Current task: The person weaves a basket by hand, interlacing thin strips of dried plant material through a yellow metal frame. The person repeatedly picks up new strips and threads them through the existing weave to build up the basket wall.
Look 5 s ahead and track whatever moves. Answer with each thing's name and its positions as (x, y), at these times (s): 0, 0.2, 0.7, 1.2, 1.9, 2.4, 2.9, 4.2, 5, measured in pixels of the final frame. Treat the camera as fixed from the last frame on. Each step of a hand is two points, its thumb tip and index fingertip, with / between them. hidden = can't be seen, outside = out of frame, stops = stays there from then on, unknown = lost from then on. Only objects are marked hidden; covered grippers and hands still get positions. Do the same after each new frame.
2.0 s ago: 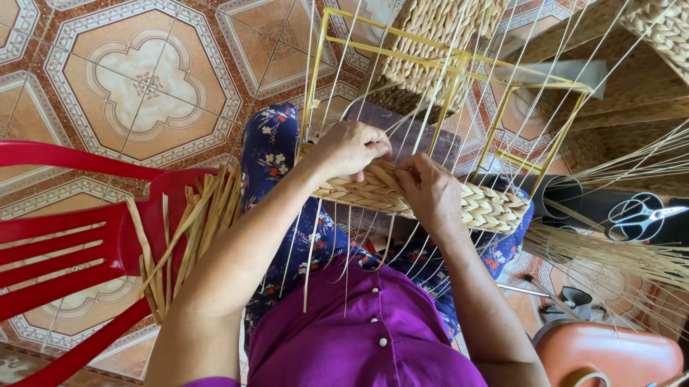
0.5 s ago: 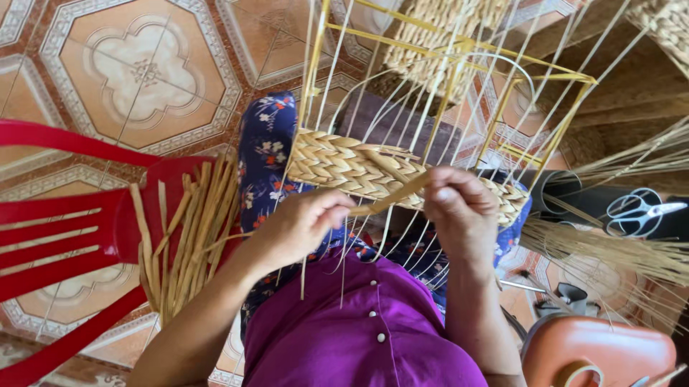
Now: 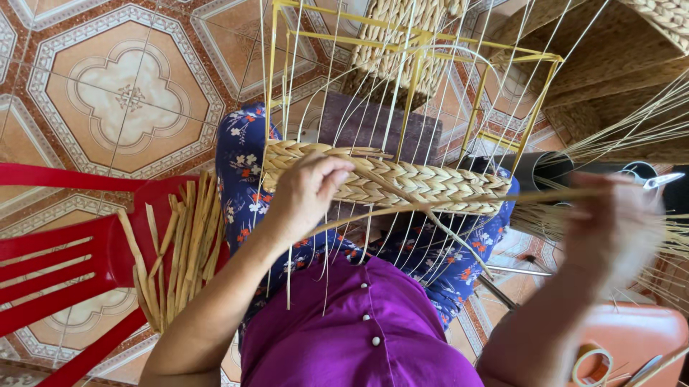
dried tan plant strip: (452, 202) (476, 213) (460, 180) (458, 182) (465, 177) (444, 197) (460, 183) (470, 159) (483, 177)
left hand: (348, 173)/(350, 168) (349, 153)/(345, 145) (355, 153)/(353, 148) (352, 164)/(351, 155) (369, 148)/(363, 151) (358, 149)/(366, 150) (368, 129)/(375, 133) (373, 155)/(376, 156) (378, 125)/(386, 135)

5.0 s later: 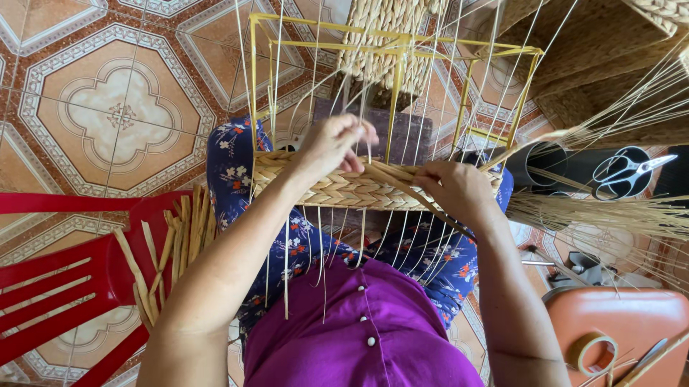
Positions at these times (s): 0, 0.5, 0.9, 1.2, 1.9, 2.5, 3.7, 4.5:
dried tan plant strip: (468, 172) (476, 170) (465, 183) (465, 188) (439, 212) (441, 215) (472, 170) (466, 182)
left hand: (359, 129)/(369, 138) (387, 161)/(386, 156) (376, 151)/(370, 153) (373, 153)/(381, 149) (315, 100)/(310, 82) (364, 167)/(378, 156) (393, 158)/(393, 161) (407, 170)/(409, 169)
right hand: (417, 179)/(423, 174) (422, 159)/(430, 150) (390, 144)/(386, 134) (403, 141)/(401, 113) (430, 184)/(428, 174) (451, 216)/(450, 202) (477, 172)/(462, 172) (442, 184)/(444, 178)

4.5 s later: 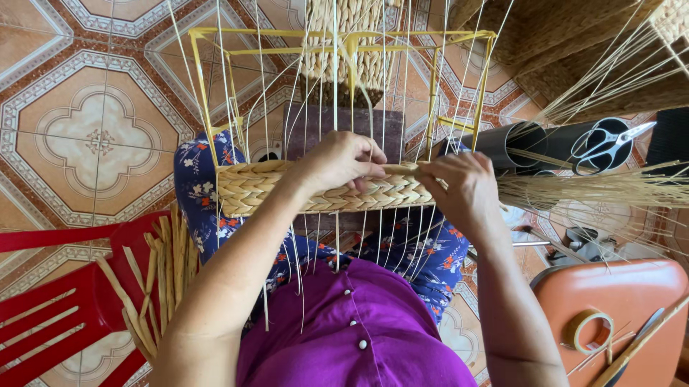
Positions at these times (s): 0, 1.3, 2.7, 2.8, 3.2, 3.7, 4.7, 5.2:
dried tan plant strip: hidden hidden (111, 278) (107, 274) (47, 210) (457, 248) (519, 215) (525, 209)
left hand: (378, 164)/(380, 162) (381, 156)/(389, 158) (128, 285)/(91, 303) (119, 283)/(105, 290) (62, 227)/(47, 232) (389, 214)/(384, 206) (375, 170)/(372, 167) (369, 187)/(371, 182)
right hand: (411, 175)/(413, 168) (427, 166)/(431, 145) (465, 174)/(458, 161) (468, 173)/(460, 159) (482, 172)/(489, 154) (560, 218)/(557, 205) (393, 179)/(399, 172) (383, 176)/(382, 172)

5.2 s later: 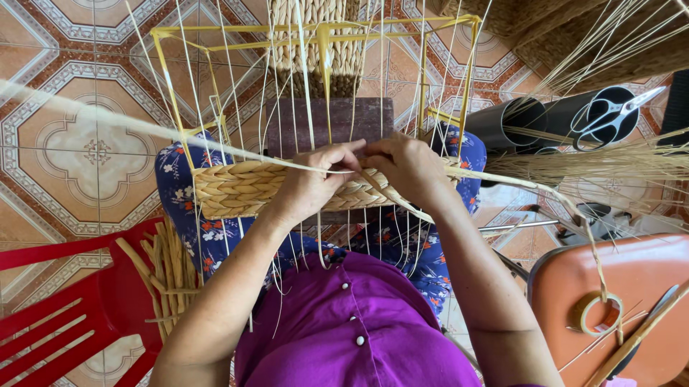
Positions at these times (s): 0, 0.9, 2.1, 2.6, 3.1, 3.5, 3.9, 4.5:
dried tan plant strip: (517, 183) (519, 147) (479, 166) (493, 127) (443, 61) (494, 156) (490, 160) (469, 170)
left hand: (355, 174)/(355, 168) (369, 155)/(367, 153) (359, 131)/(358, 132) (392, 148)/(386, 155) (383, 154)/(382, 154) (399, 159)/(408, 146) (372, 129)/(374, 130) (401, 145)/(391, 161)
right hand: (369, 161)/(368, 157) (390, 142)/(400, 148) (431, 177)/(441, 162) (416, 160)/(416, 152) (455, 114)/(449, 122) (438, 154)/(445, 138) (432, 176)/(451, 163) (453, 152)/(454, 147)

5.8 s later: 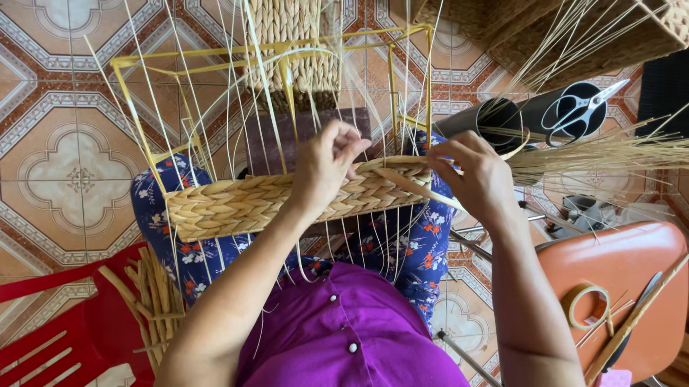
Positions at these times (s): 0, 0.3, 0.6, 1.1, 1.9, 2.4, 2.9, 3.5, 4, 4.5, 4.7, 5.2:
dried tan plant strip: (441, 197) (446, 190) (498, 78) (475, 59) (503, 155) (513, 156) (472, 184) (487, 188) (495, 177) (542, 77) (487, 60) (445, 59)
left hand: (367, 141)/(363, 140) (385, 162)/(392, 152) (390, 155)/(389, 154) (389, 151)/(388, 148) (385, 141)/(386, 136) (411, 147)/(403, 157) (404, 149)/(406, 146) (420, 155)/(423, 149) (399, 139)/(402, 120) (428, 162)/(420, 161) (422, 156)/(409, 155) (420, 145)/(418, 146)
right hand: (431, 162)/(434, 155) (426, 186)/(430, 178) (423, 159)/(421, 152) (488, 121)/(469, 121) (435, 189)/(448, 160) (449, 157)/(450, 148) (476, 120)/(459, 127) (440, 160)/(444, 144) (454, 170)/(456, 161) (435, 125)/(443, 114) (424, 145)/(425, 130) (429, 130)/(421, 116)

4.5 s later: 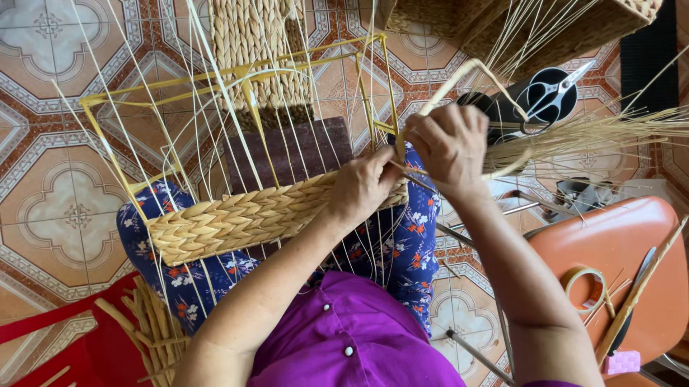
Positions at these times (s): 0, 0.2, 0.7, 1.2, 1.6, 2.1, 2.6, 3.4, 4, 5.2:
yellow metal basket frame with woven wall: (267, 183) (263, 183) (264, 183) (261, 184) (261, 179) (253, 164) (286, 150) (284, 153) (275, 154) (277, 150)
dried tan plant strip: (447, 86) (395, 76) (378, 73) (420, 148) (438, 151) (429, 169) (439, 150) stops
left hand: (402, 166)/(394, 165) (395, 161)/(383, 161) (395, 150)/(394, 151) (389, 146)/(385, 143) (378, 145)/(374, 147) (369, 152)/(366, 137) (367, 170)/(373, 162) (359, 177)/(365, 170) (363, 186)/(368, 181) (363, 190)/(369, 183)
right hand: (403, 129)/(409, 118) (396, 149)/(394, 135) (402, 134)/(394, 121) (434, 138)/(422, 131) (461, 127)/(445, 129) (445, 174)/(433, 176) (493, 170)/(495, 161) (487, 167)/(486, 165) (482, 174)/(479, 172) (502, 176)/(505, 168)

